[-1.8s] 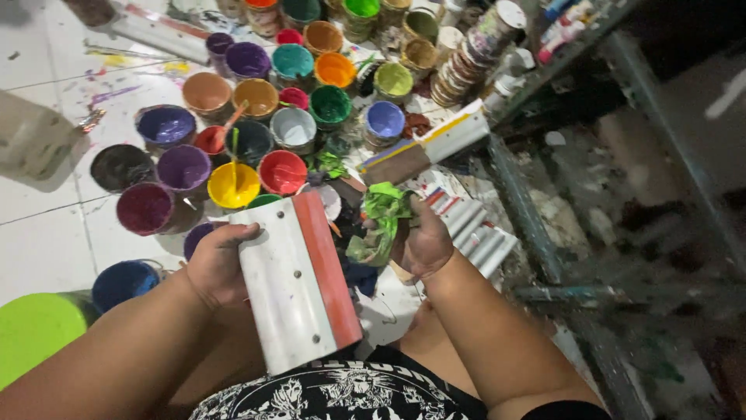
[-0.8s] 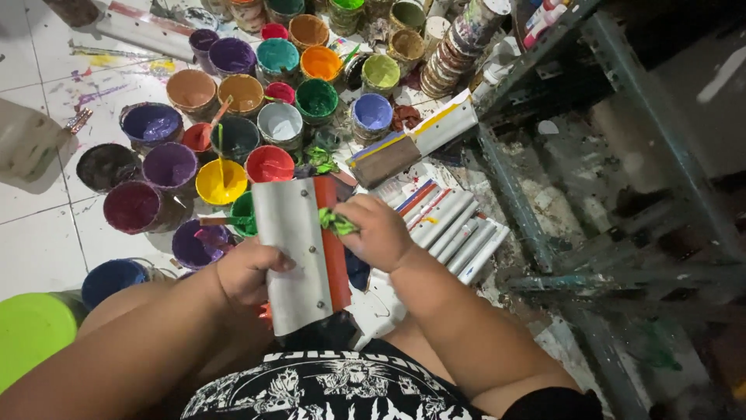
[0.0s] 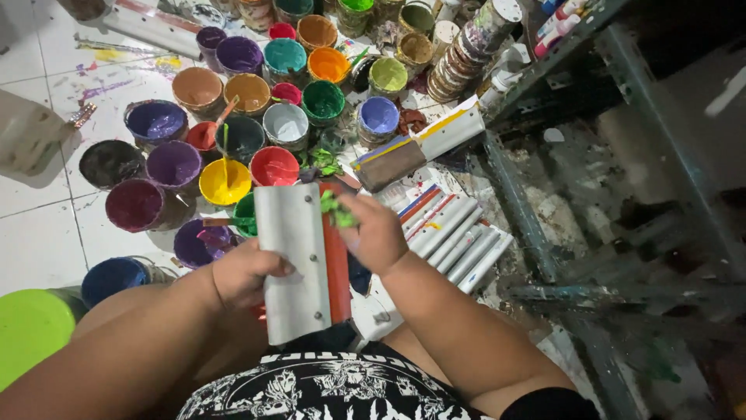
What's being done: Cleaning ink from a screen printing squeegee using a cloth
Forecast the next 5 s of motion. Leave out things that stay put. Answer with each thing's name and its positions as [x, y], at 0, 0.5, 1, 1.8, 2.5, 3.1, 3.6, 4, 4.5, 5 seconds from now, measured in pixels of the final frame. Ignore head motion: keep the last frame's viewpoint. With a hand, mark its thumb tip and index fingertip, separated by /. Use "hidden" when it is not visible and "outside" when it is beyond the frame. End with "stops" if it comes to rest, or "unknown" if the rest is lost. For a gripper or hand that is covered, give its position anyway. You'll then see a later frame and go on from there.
aluminium squeegee with red blade: [301, 262] [280, 236] [302, 254] [314, 276] [316, 256] [309, 257] [306, 244] [306, 257] [315, 249] [312, 251]
stained green cloth: [337, 210] [328, 238] [340, 205] [299, 240] [313, 238] [308, 241] [332, 227] [308, 244] [332, 222] [334, 227]
left hand: [299, 273]/[305, 255] [279, 248]/[284, 218] [300, 279]/[306, 258] [319, 270]/[320, 263] [317, 269]/[322, 262] [310, 263]/[296, 265] [303, 254]/[298, 251] [307, 260]/[297, 258] [308, 258]/[310, 242] [314, 268]/[318, 242]
right hand: [343, 221]/[336, 201] [323, 249]/[326, 229] [341, 212]/[341, 194] [305, 240]/[294, 227] [299, 247]/[318, 243] [303, 249]/[312, 235] [332, 227]/[335, 220] [304, 247]/[322, 249] [324, 218]/[331, 216] [329, 226]/[340, 230]

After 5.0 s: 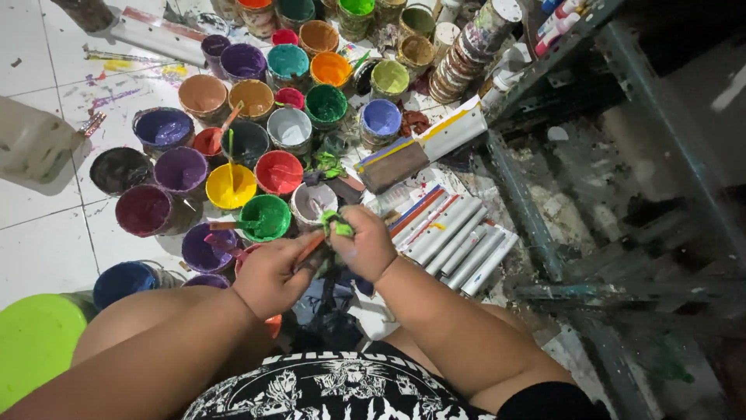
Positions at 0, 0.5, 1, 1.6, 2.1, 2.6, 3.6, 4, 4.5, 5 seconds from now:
aluminium squeegee with red blade: [315, 249] [321, 247] [317, 239] [313, 251] [318, 255] [317, 263] [295, 276] [292, 276] [287, 275] [288, 265]
stained green cloth: [336, 225] [345, 219] [302, 258] [323, 241] [340, 235] [332, 239] [327, 228] [338, 214] [322, 225] [296, 253]
left hand: [317, 265]/[320, 239] [314, 267]/[322, 243] [320, 268]/[317, 235] [319, 260]/[310, 250] [321, 261]/[325, 245] [313, 259]/[316, 243] [309, 268]/[325, 278] [302, 278]/[319, 266] [302, 245]/[327, 266] [302, 234]/[342, 247]
right hand: [332, 224]/[342, 227] [338, 224]/[344, 224] [292, 267]/[309, 253] [316, 241]/[336, 247] [338, 225]/[345, 229] [318, 243]/[345, 248] [320, 226]/[329, 222] [340, 212]/[338, 200] [324, 228]/[322, 213] [302, 255]/[290, 245]

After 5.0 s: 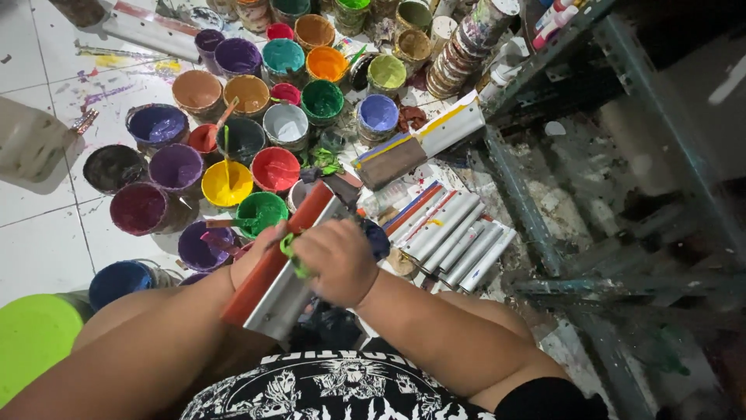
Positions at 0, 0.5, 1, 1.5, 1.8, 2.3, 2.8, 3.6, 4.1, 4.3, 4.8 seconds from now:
aluminium squeegee with red blade: [286, 266] [308, 245] [298, 235] [304, 241] [302, 242] [308, 241] [309, 254] [315, 274] [284, 253] [295, 247] [322, 271]
stained green cloth: [294, 253] [334, 223] [350, 220] [345, 229] [353, 231] [344, 225] [331, 241] [349, 249] [323, 230] [337, 227] [322, 240]
left hand: [300, 235]/[340, 247] [328, 293]/[301, 198] [310, 245]/[301, 225] [315, 250]/[312, 234] [312, 253]/[307, 238] [320, 258]/[313, 230] [323, 265]/[324, 234] [327, 281]/[329, 254] [256, 221]/[248, 202] [225, 224]/[264, 192] [311, 300]/[325, 289]
right hand: [300, 255]/[287, 245] [323, 230]/[317, 211] [339, 228]/[336, 213] [343, 227]/[337, 217] [352, 226]/[342, 217] [343, 220]/[338, 211] [336, 229]/[325, 220] [349, 233]/[348, 224] [329, 236]/[324, 220] [343, 230]/[334, 216] [329, 245]/[317, 231]

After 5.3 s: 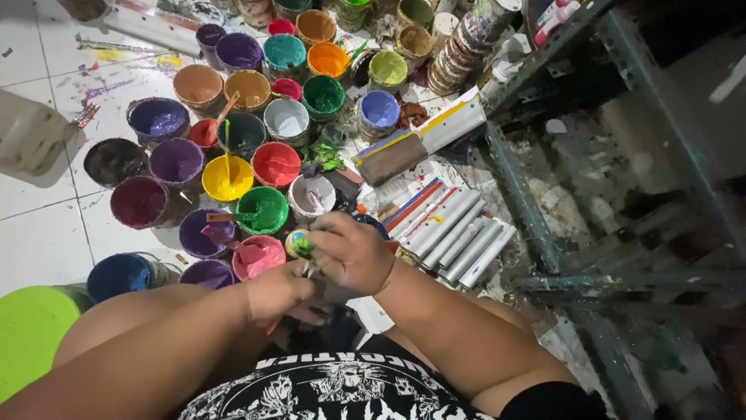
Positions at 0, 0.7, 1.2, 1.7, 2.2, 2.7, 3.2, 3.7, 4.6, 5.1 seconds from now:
aluminium squeegee with red blade: [321, 283] [319, 250] [319, 264] [318, 259] [320, 257] [326, 270] [353, 272] [376, 246] [362, 235] [340, 223]
stained green cloth: [304, 250] [339, 212] [314, 235] [345, 211] [338, 228] [333, 249] [366, 249] [412, 214] [418, 194] [370, 237]
left hand: [324, 296]/[334, 274] [296, 280]/[311, 236] [302, 282]/[309, 237] [298, 278]/[310, 241] [308, 267]/[311, 236] [322, 290]/[339, 257] [337, 286]/[354, 255] [339, 283]/[364, 256] [358, 256]/[353, 234] [350, 251]/[339, 220]
right hand: [314, 252]/[307, 241] [343, 217]/[338, 202] [318, 239]/[316, 235] [326, 235]/[321, 230] [332, 227]/[331, 221] [343, 245]/[332, 243] [377, 245]/[366, 241] [422, 208]/[412, 203] [437, 195]/[433, 189] [367, 243]/[368, 233]

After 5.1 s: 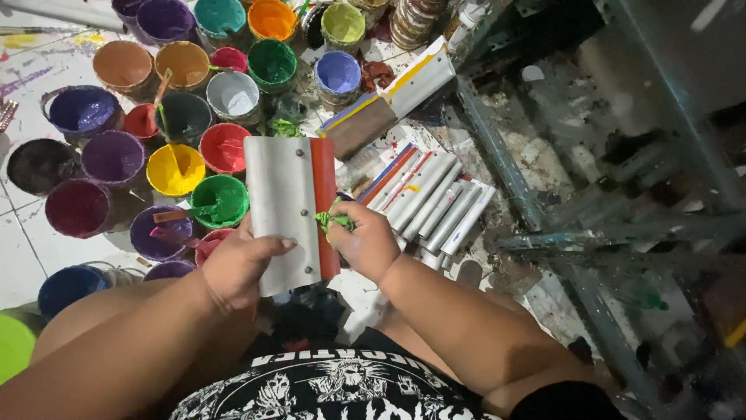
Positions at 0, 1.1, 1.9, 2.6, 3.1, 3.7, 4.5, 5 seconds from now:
aluminium squeegee with red blade: [291, 213] [261, 197] [276, 235] [283, 226] [318, 259] [311, 249] [312, 221] [315, 223]
stained green cloth: [333, 220] [319, 206] [316, 191] [351, 214] [362, 208] [373, 190] [303, 247] [298, 250]
left hand: [305, 244]/[291, 209] [284, 243]/[276, 198] [256, 261]/[267, 220] [247, 226]/[287, 216] [290, 247]/[312, 249] [294, 264]/[298, 246] [302, 270]/[311, 213] [305, 272]/[315, 213]
right hand: [331, 228]/[331, 216] [316, 212]/[318, 201] [335, 195]/[337, 189] [349, 223]/[344, 224] [356, 218]/[353, 197] [381, 193]/[374, 182] [295, 248]/[287, 237] [290, 250]/[283, 246]

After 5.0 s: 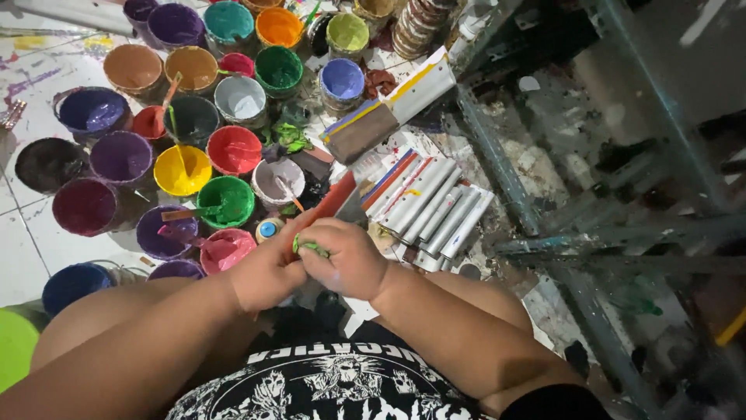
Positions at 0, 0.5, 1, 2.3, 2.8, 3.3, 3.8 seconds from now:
aluminium squeegee with red blade: [324, 222] [315, 243] [324, 246] [311, 217] [310, 203] [319, 236] [315, 223]
stained green cloth: [309, 247] [324, 223] [364, 191] [421, 208] [381, 262] [362, 227] hidden
left hand: [314, 269]/[324, 212] [309, 269]/[320, 213] [330, 264]/[345, 211] [269, 199]/[277, 208] [263, 190]/[249, 192] [316, 251]/[318, 238] [307, 252]/[317, 223]
right hand: [301, 247]/[294, 243] [318, 223]/[311, 215] [358, 190]/[360, 178] [445, 167]/[428, 178] [351, 221]/[353, 198] [337, 242]/[335, 211] [320, 233]/[317, 227]

